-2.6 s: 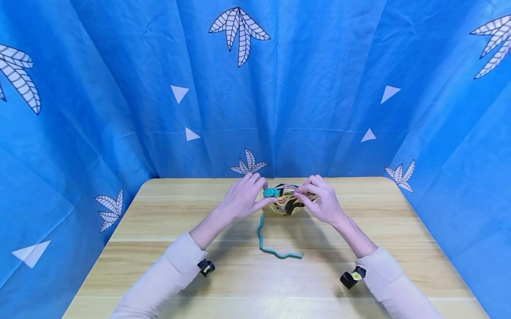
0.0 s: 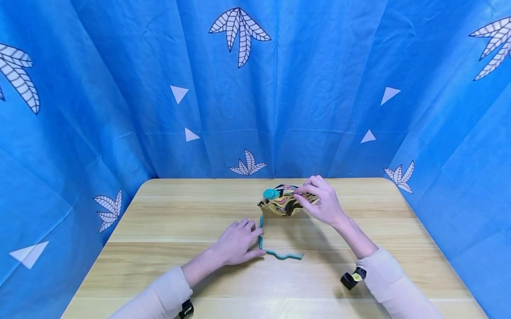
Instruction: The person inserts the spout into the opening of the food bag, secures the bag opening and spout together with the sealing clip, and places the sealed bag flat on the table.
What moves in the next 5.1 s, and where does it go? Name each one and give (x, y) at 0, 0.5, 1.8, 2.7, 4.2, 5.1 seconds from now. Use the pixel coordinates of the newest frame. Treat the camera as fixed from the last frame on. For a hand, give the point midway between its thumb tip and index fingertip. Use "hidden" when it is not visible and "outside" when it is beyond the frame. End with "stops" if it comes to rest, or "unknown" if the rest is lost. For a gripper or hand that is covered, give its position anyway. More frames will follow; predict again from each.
teal hinged sealing clip: (265, 250) (265, 249) (263, 248) (264, 246) (258, 222) (258, 214)
left hand: (261, 244) (263, 253) (257, 255) (254, 254) (247, 232) (246, 225)

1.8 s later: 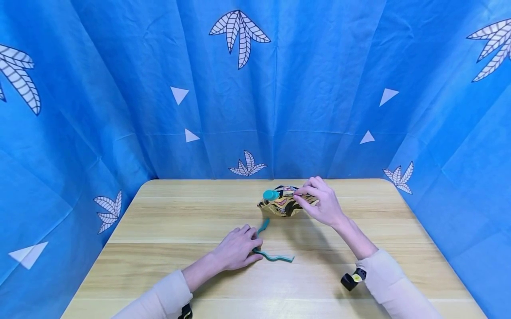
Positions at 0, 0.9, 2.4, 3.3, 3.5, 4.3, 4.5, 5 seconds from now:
teal hinged sealing clip: (263, 249) (264, 247) (258, 222) (258, 215) (259, 213) (264, 205) (266, 203) (268, 200)
left hand: (257, 256) (254, 255) (247, 233) (246, 226) (248, 224) (253, 215) (254, 213) (256, 209)

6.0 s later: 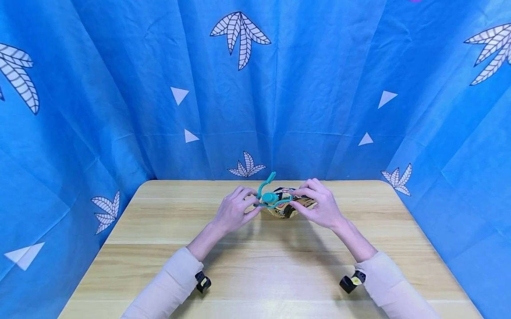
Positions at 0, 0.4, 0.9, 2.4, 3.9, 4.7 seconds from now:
left hand: (256, 207) (258, 205) (259, 204) (260, 204) (268, 200) (269, 200)

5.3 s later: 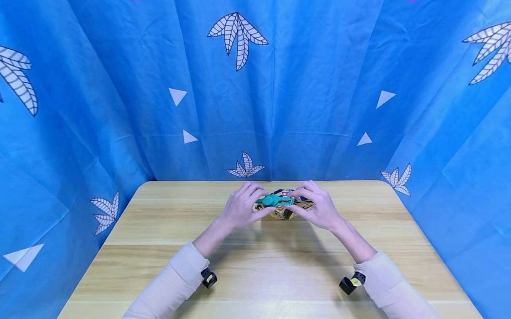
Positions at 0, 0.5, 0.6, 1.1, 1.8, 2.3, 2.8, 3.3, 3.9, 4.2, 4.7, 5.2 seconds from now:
right hand: (285, 202) (285, 202) (285, 202) (285, 202) (281, 202) (282, 204) (281, 205) (282, 203) (290, 204) (295, 205) (303, 204) (311, 206)

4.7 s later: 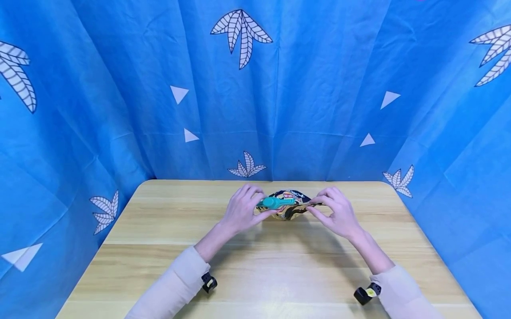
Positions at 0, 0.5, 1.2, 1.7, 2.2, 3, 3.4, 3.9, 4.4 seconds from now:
yellow and black chip bag: (288, 207) (288, 208) (285, 209) (283, 213) (281, 216) (280, 225) (279, 224) (278, 221) (278, 218)
teal capped spout: (270, 202) (270, 202) (265, 199) (262, 194) (259, 193) (255, 194) (255, 193) (257, 189) (258, 185)
teal hinged sealing clip: (276, 204) (275, 204) (272, 201) (269, 197) (266, 194) (262, 198) (261, 197) (262, 193) (262, 189)
left hand: (267, 206) (264, 207) (258, 203) (256, 201) (254, 200) (249, 204) (249, 203) (252, 201) (254, 198)

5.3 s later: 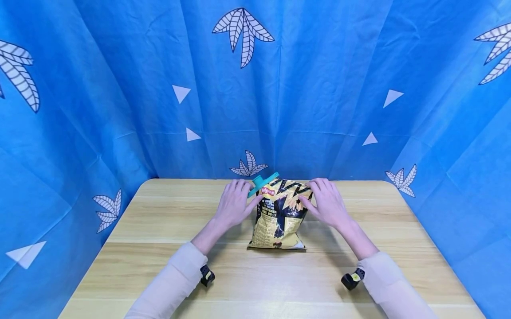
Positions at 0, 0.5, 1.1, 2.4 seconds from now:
yellow and black chip bag: (279, 214) (278, 213) (281, 218) (282, 224)
teal capped spout: (258, 181) (256, 179) (256, 185) (258, 195)
teal hinged sealing clip: (263, 184) (262, 183) (261, 189) (263, 196)
left hand: (254, 193) (253, 191) (253, 196) (255, 204)

